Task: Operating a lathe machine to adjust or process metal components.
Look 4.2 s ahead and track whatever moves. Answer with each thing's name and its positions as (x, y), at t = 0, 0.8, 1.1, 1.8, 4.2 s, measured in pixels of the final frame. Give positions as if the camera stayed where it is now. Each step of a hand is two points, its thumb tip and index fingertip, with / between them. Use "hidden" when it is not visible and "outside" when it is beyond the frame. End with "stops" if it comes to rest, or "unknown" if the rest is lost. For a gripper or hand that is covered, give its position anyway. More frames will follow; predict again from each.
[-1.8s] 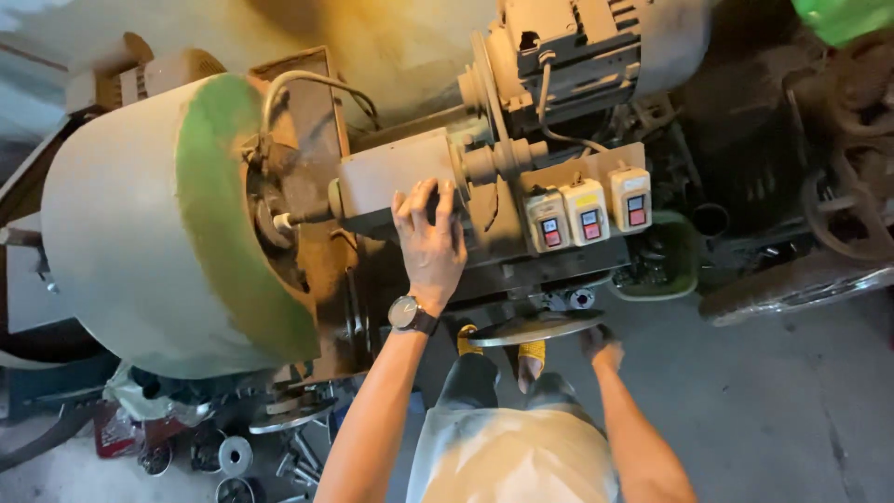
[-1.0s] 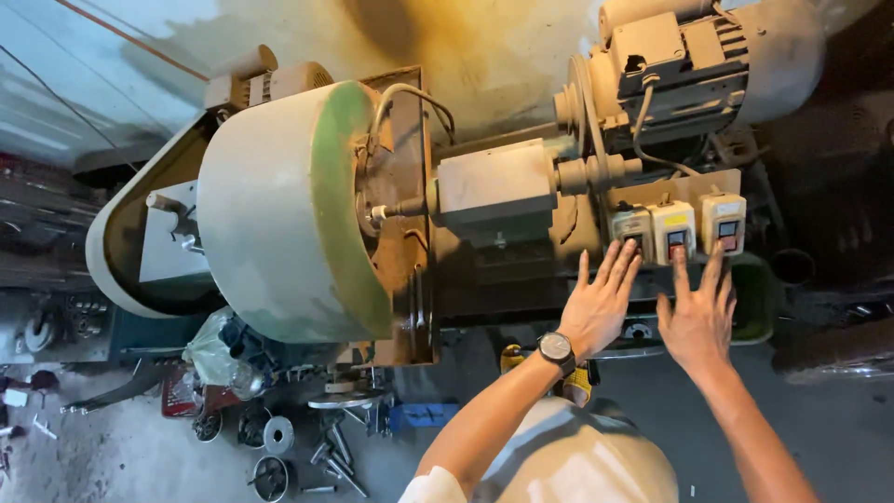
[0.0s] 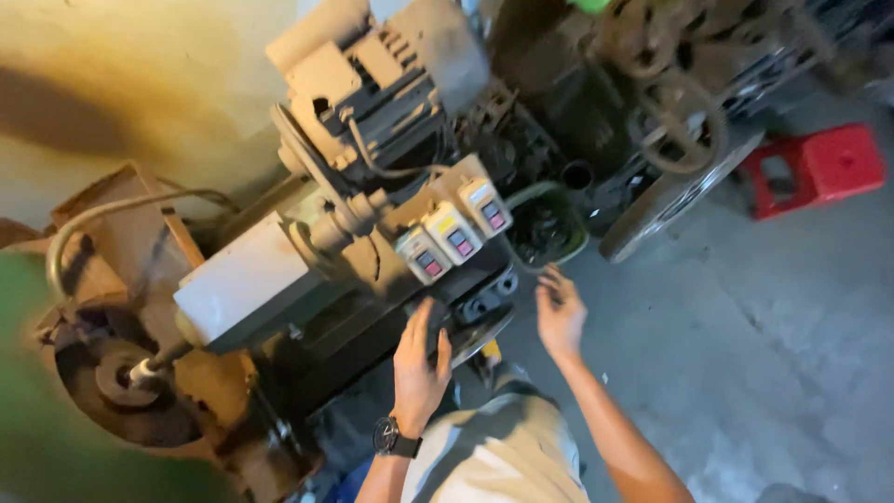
metal handwheel with crank handle: (472, 335) (470, 342) (465, 353) (448, 354) (458, 354)
grey and green hinged chuck guard: (49, 405) (49, 405) hidden hidden outside
left hand: (446, 335)/(433, 303) (448, 377)/(447, 355) (429, 395)/(425, 375) (423, 368)/(424, 351) outside
right hand: (539, 290)/(542, 274) (498, 393)/(489, 392) (506, 335)/(518, 339) (494, 358)/(499, 348) (218, 477)/(213, 466)

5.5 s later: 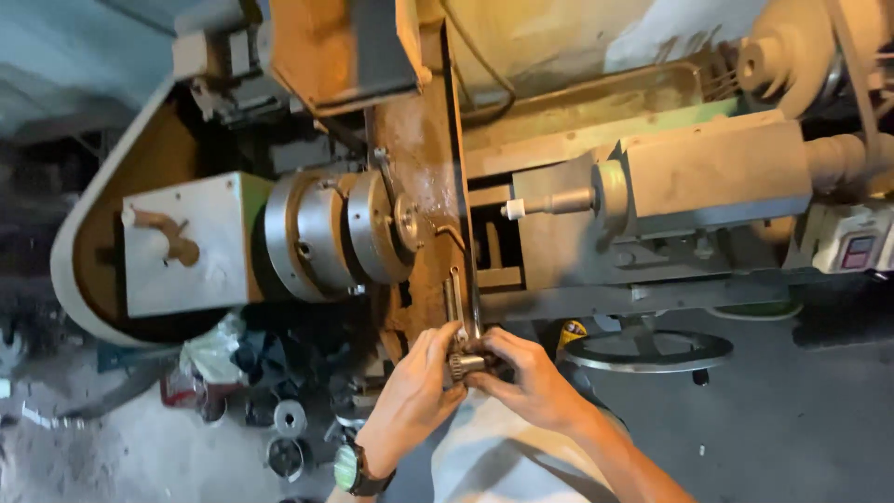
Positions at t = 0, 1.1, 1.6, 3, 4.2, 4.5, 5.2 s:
round steel lathe chuck: (339, 233) (371, 225) (373, 219) (372, 229) (354, 228) (352, 236) (362, 245)
small splined metal workpiece: (467, 365) (446, 203) (444, 200) (430, 220) stops
long metal chuck wrench: (454, 300) (454, 300) (454, 300) (454, 300) (454, 300) (454, 300) (468, 360)
left hand: (462, 388)/(457, 319) (318, 204)/(316, 188) (322, 203)/(319, 185) (321, 211)/(311, 188) (307, 207)/(294, 186) (309, 212)/(283, 188) (317, 218)/(293, 188)
right hand: (474, 379)/(472, 357) (440, 235)/(443, 215) (438, 232)/(437, 207) (455, 142)/(438, 158) (476, 299)/(481, 294) (490, 369)/(505, 331) (492, 327)/(503, 316)

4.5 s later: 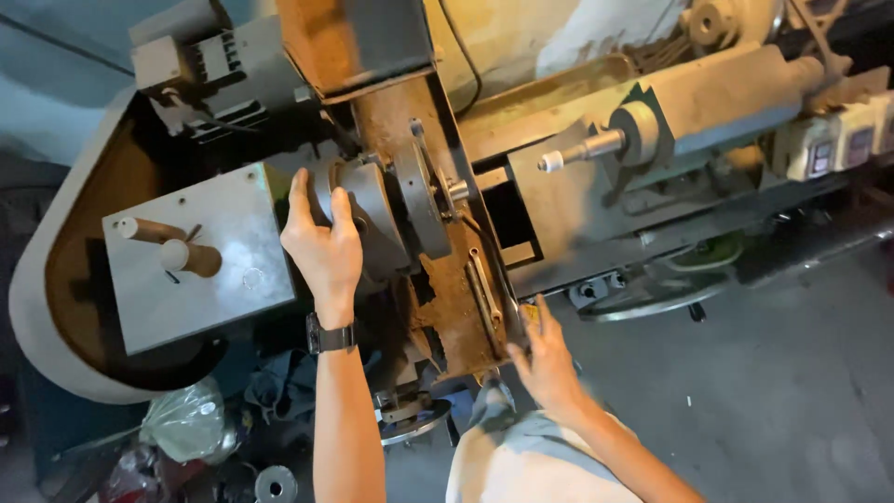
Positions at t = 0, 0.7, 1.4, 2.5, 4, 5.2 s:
round steel lathe chuck: (388, 212) (397, 222) (339, 226) (363, 193) (361, 197) (393, 216)
long metal chuck wrench: (483, 296) (506, 326) (458, 327) (435, 299) (454, 319) (503, 348)
left hand: (339, 193)/(307, 171) (347, 199)/(315, 171) (432, 212)/(441, 180) (475, 159)/(463, 161) (473, 173)/(470, 176) (298, 210)/(239, 162)
right hand: (512, 348)/(521, 307) (504, 309)/(510, 297) (479, 337)/(457, 342) (439, 310)/(429, 312) (472, 344)/(469, 361) (496, 361)/(489, 355)

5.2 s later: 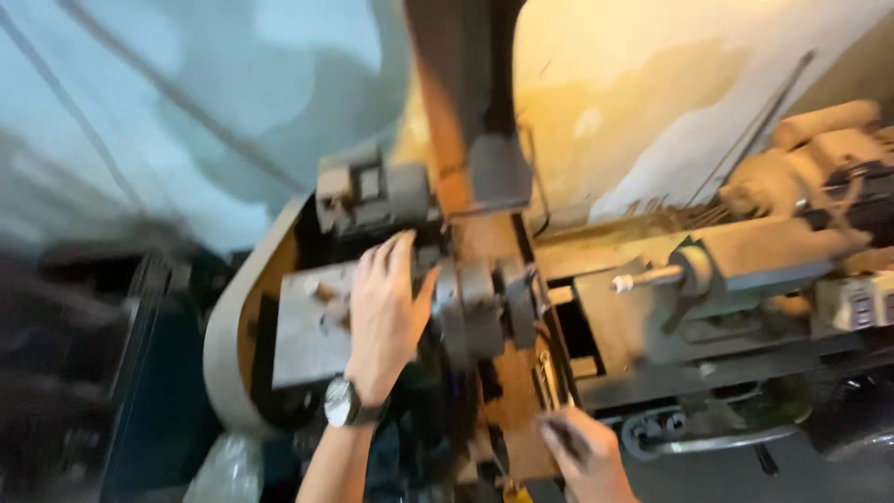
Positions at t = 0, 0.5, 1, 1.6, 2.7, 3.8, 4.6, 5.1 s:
metal handwheel with crank handle: (719, 433) (719, 433) (719, 433) (719, 433) (631, 435) (646, 451) (719, 421) (719, 421)
grey and green hinged chuck guard: (468, 98) (431, 53) (444, 81) (449, 309) (448, 275) stops
long metal chuck wrench: (556, 423) (540, 411) (526, 400) (526, 400) (526, 400) (526, 400) hidden hidden
left hand: (435, 270)/(412, 234) outside (478, 53)/outside (446, 451)/(401, 427) (692, 444)/(687, 410) (706, 454)/(695, 422) (727, 336)/(707, 297) (707, 322)/(692, 294)

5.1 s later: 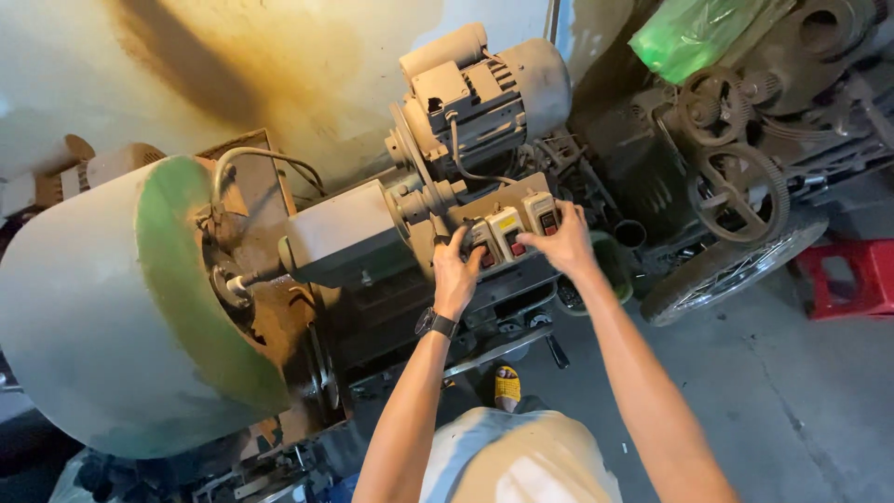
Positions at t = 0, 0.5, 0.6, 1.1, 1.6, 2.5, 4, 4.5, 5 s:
right hand: (519, 240)/(552, 206) (547, 221)/(556, 208) (559, 224)/(562, 217) (552, 351)/(558, 356) (560, 355)/(566, 366) (522, 370)/(529, 378) (554, 354)/(560, 356) (474, 392)/(481, 403) (516, 374)/(525, 383)

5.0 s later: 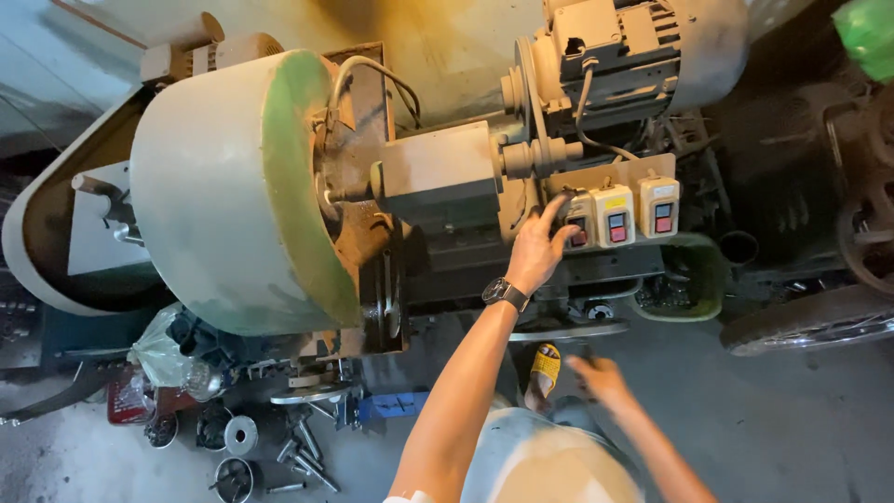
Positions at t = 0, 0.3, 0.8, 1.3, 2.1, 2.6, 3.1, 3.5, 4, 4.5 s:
metal handwheel with crank handle: (566, 330) (565, 333) (565, 331) (559, 328) (577, 342) (582, 339) (589, 335) (598, 329) stops
left hand: (575, 231)/(566, 197) (582, 233)/(572, 199) (579, 236)/(570, 199) (561, 231)/(555, 197) (585, 235)/(579, 210) (564, 211)/(558, 197) (590, 239)/(589, 208) (576, 231)/(561, 200) (577, 280)/(591, 240) (586, 289)/(590, 244)
right hand: (568, 362)/(575, 374) (618, 359)/(622, 364) (532, 371)/(540, 378) (510, 376)/(496, 358) (580, 356)/(589, 376) unknown

